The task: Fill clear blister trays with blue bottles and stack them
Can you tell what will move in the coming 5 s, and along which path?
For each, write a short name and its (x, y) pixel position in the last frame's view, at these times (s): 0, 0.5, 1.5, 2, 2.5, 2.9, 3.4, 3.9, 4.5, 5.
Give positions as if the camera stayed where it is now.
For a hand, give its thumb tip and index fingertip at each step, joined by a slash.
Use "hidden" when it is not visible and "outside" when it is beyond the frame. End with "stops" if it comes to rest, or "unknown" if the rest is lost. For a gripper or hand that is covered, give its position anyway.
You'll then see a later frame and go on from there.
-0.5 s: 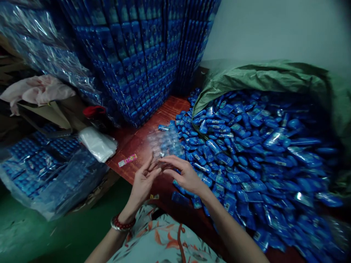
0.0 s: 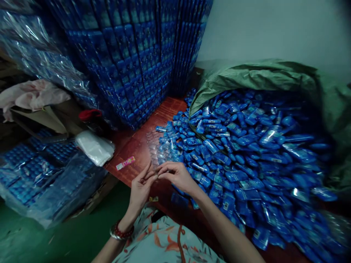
clear blister tray: (163, 151) (155, 158) (215, 209) (210, 219) (168, 194) (158, 189) stops
small blue bottle: hidden hidden hidden hidden (147, 166) (150, 177) (150, 176) (152, 170) hidden hidden
left hand: (156, 175)/(150, 161) (150, 178)/(135, 159) (177, 190)/(178, 187) (176, 200)/(180, 192) (149, 169)/(146, 163) (151, 181)/(147, 172) (145, 178)/(151, 168) (152, 170)/(159, 166) (155, 169)/(165, 166) (151, 170)/(160, 168)
right hand: (158, 176)/(157, 177) (154, 179)/(150, 184) (191, 232)/(185, 231) (215, 221)/(223, 205) (177, 198)/(176, 187) (176, 186)/(174, 179) (167, 186)/(163, 176) (174, 178)/(167, 168) (172, 176)/(165, 169) (159, 161)/(154, 157)

